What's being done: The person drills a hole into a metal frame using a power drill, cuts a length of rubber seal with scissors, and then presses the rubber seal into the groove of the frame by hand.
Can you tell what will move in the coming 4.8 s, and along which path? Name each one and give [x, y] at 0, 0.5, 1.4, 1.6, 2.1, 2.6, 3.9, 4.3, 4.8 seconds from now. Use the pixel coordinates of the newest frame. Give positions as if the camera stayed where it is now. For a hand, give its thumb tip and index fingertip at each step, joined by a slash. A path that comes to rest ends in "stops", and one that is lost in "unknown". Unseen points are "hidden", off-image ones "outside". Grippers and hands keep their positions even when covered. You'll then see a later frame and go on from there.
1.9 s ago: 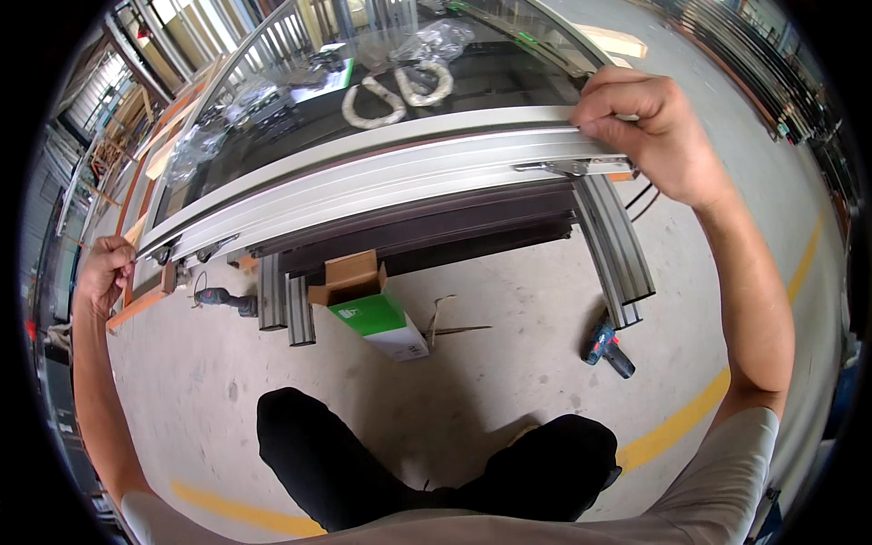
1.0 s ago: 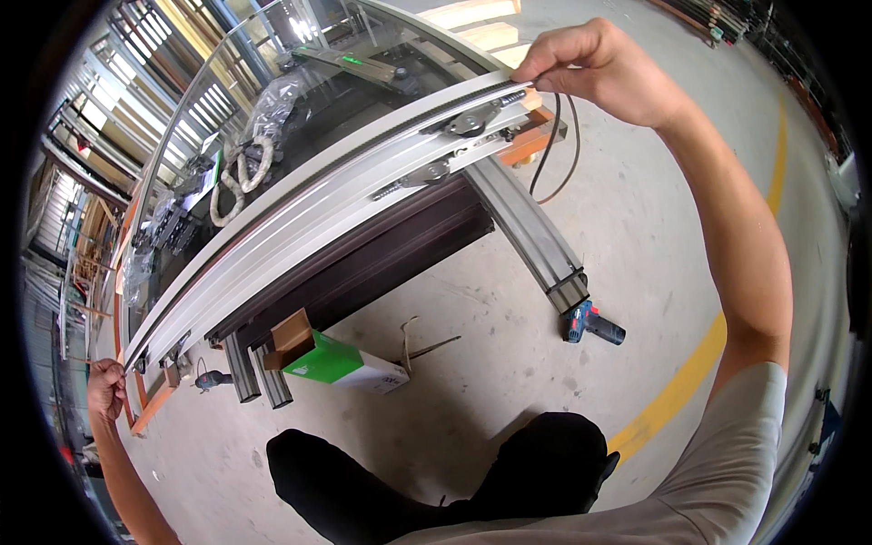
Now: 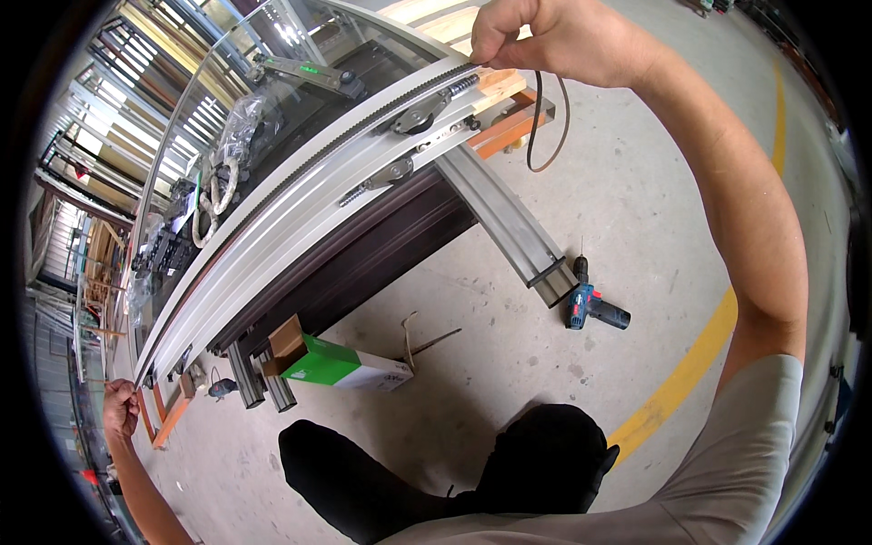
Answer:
long dark ribbed rubber strip: [272, 199] [264, 205] [315, 160] [321, 156] [317, 156] [316, 156] [321, 152] [323, 147] [326, 146]
left hand: [130, 385]/[128, 389] [98, 209]/[96, 181] [460, 103]/[462, 69] [454, 102]/[463, 69] [450, 103]/[463, 63] stops
right hand: [498, 58]/[488, 64] [482, 61]/[475, 71] [517, 54]/[495, 48] [524, 5]/outside [512, 78]/[492, 56] [488, 73]/[495, 50] stops

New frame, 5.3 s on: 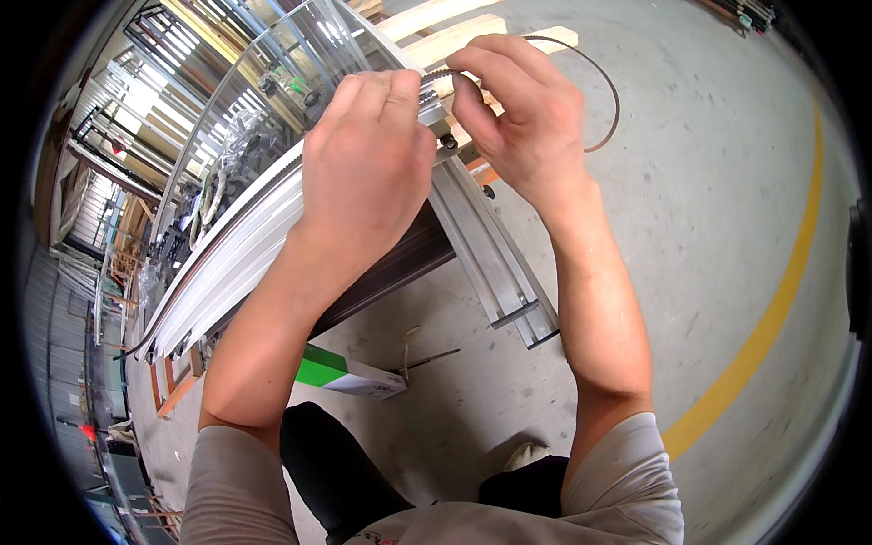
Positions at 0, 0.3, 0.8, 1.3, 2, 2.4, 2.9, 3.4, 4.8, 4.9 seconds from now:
long dark ribbed rubber strip: [286, 172] [286, 173] [284, 176] [287, 180] [263, 214] [226, 210] [211, 217] [171, 248] [116, 350] [112, 349]
large scissors with white wrapped handles: [207, 193] [207, 193] [207, 193] [207, 193] [207, 193] [207, 193] [207, 193] [207, 193] [127, 404] [157, 400]
left hand: [409, 122]/[415, 85] [404, 118]/[422, 75] [404, 118]/[423, 75] [404, 120]/[423, 77] [430, 128]/[428, 96] [393, 170]/[395, 146] [347, 206]/[341, 187] [239, 279]/[222, 267] [119, 357]/[121, 360] [114, 356]/[116, 360]
right hand: [464, 85]/[463, 65] [465, 79]/[456, 59] [467, 78]/[460, 57] [467, 74]/[466, 55] [460, 119]/[459, 103] [439, 152]/[429, 135] [380, 192]/[362, 173] [293, 260]/[220, 247] [158, 450]/[133, 398] [182, 433]/[155, 398]

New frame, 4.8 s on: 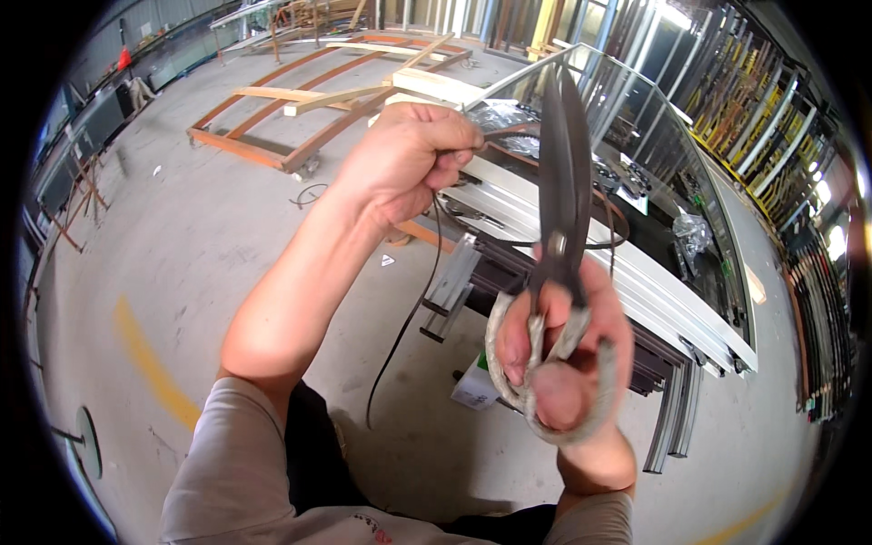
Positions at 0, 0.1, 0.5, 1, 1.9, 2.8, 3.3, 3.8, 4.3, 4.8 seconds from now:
long dark ribbed rubber strip: [497, 134] [497, 125] [521, 138] [540, 143] [593, 178] [596, 176] [609, 202] [601, 209] [595, 196] [549, 165]
large scissors with white wrapped handles: [559, 259] [537, 287] [526, 270] [539, 271] [584, 273] [595, 271] [603, 277] [592, 281] [591, 278] [623, 158]
left hand: [479, 136]/[476, 142] [477, 125]/[474, 131] [501, 134]/[505, 137] [516, 141]/[519, 143] [570, 185]/[571, 172] [569, 180]/[573, 170] [586, 202]/[581, 207] [577, 210]/[570, 216] [577, 195]/[569, 203] [592, 112]/[586, 115]
right hand: [517, 358]/[540, 251] [487, 337]/[509, 266] [501, 300]/[521, 244] [516, 298]/[541, 245] [570, 293]/[596, 247] [588, 304]/[609, 246] [590, 307]/[616, 247] [584, 300]/[597, 262] [578, 296]/[591, 272] [611, 170]/[618, 177]

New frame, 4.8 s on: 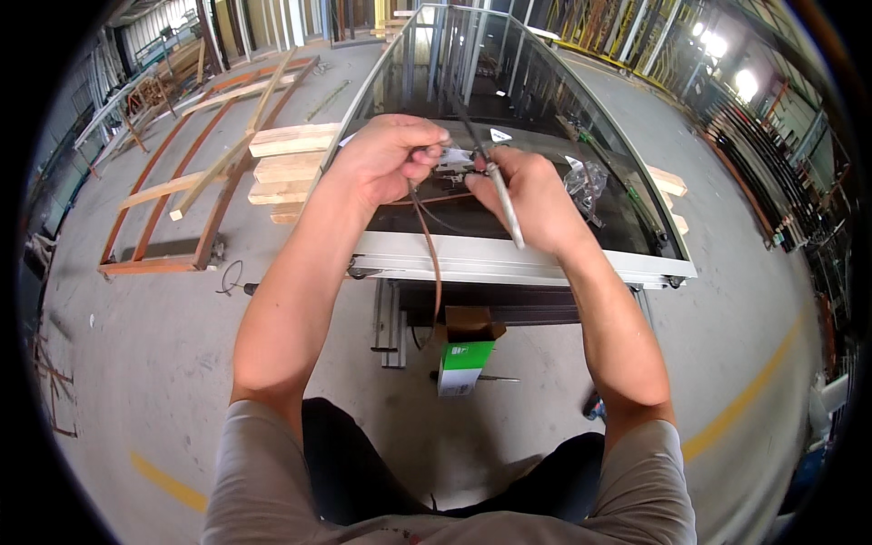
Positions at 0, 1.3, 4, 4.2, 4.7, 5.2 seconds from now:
long dark ribbed rubber strip: [420, 207] [364, 248] hidden [392, 200] [430, 182] [433, 182]
large scissors with white wrapped handles: [488, 166] hidden hidden hidden [535, 207] [535, 207]
small clear bag of metal hardware: hidden [431, 135] hidden [411, 108] [443, 103] [453, 102]
left hand: [442, 132]/[438, 139] [351, 197]/[353, 197] [427, 138]/[435, 149] [405, 124]/[412, 134] [438, 119]/[435, 126] [440, 123]/[437, 123]
right hand: [480, 184]/[491, 181] [435, 127]/[441, 128] unknown

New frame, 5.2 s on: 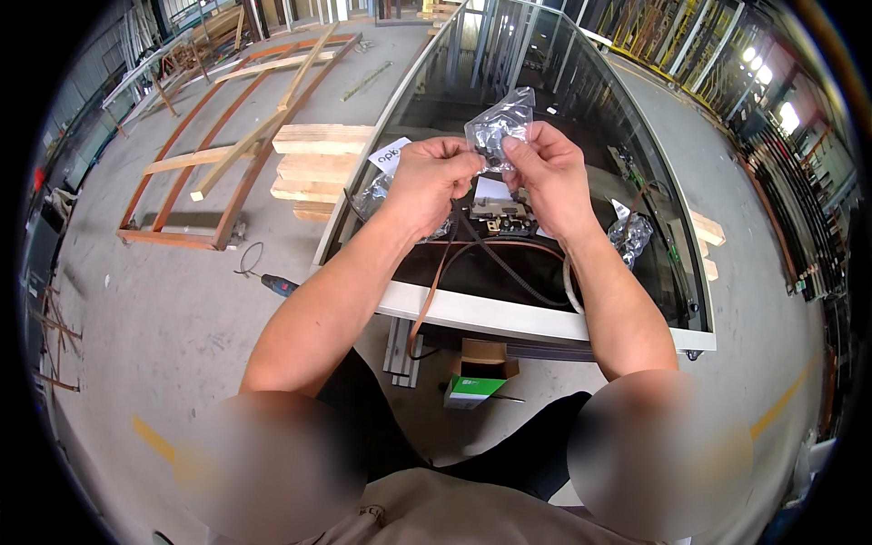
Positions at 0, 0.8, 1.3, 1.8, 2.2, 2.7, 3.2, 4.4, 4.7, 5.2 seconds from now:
small clear bag of metal hardware: [499, 131] [493, 151] [493, 150] [492, 146] [491, 149] [495, 150] [479, 152] [489, 148] stops
left hand: [482, 158]/[478, 158] [474, 149]/[475, 151] [476, 152]/[471, 152] [476, 154]/[471, 149] [473, 147]/[468, 151] [477, 150]/[470, 156] [467, 152]/[461, 152] [480, 158]/[471, 160] [481, 164]/[478, 160] [481, 159]/[472, 164]
right hand: [508, 142]/[507, 140] [516, 137]/[513, 139] [511, 141]/[509, 144] [515, 135]/[520, 134] [512, 139]/[510, 144] [517, 144]/[521, 146] [497, 152]/[489, 146] [498, 152]/[499, 147] [497, 158]/[495, 149] [494, 164]/[502, 157]

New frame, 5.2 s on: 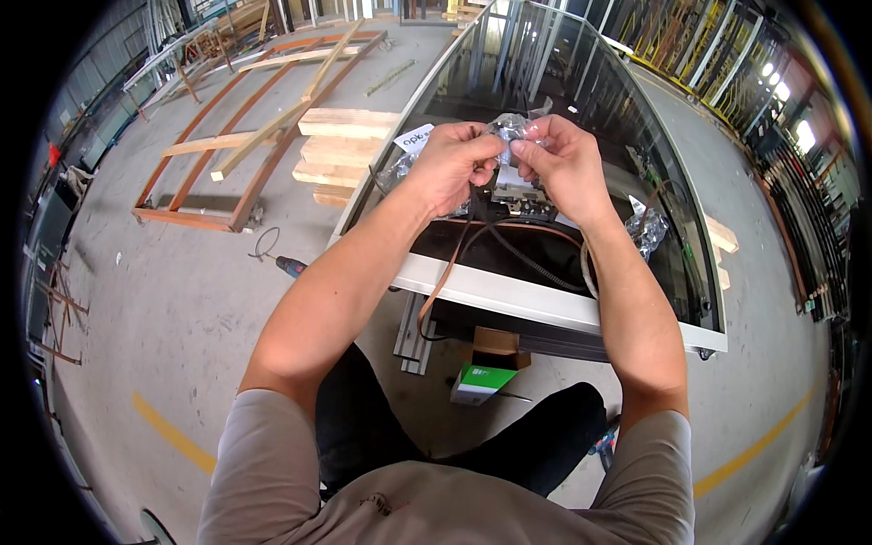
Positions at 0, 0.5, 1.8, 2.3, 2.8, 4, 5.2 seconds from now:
long dark ribbed rubber strip: [482, 215] [473, 211] [436, 237] hidden hidden [505, 217] [503, 192]
small clear bag of metal hardware: [510, 134] [498, 128] [474, 131] hidden hidden hidden hidden
small clear bag of metal hardware: [649, 229] [649, 229] hidden hidden hidden [621, 156] [540, 166]
left hand: [502, 142]/[493, 147] [496, 141]/[492, 143] [468, 134]/[468, 139] [509, 142]/[498, 136] [531, 135]/[529, 140] [536, 114]/[546, 127] [535, 127]/[539, 119]
right hand: [514, 148]/[522, 142] [505, 153]/[511, 140] [528, 119]/[528, 124] unknown

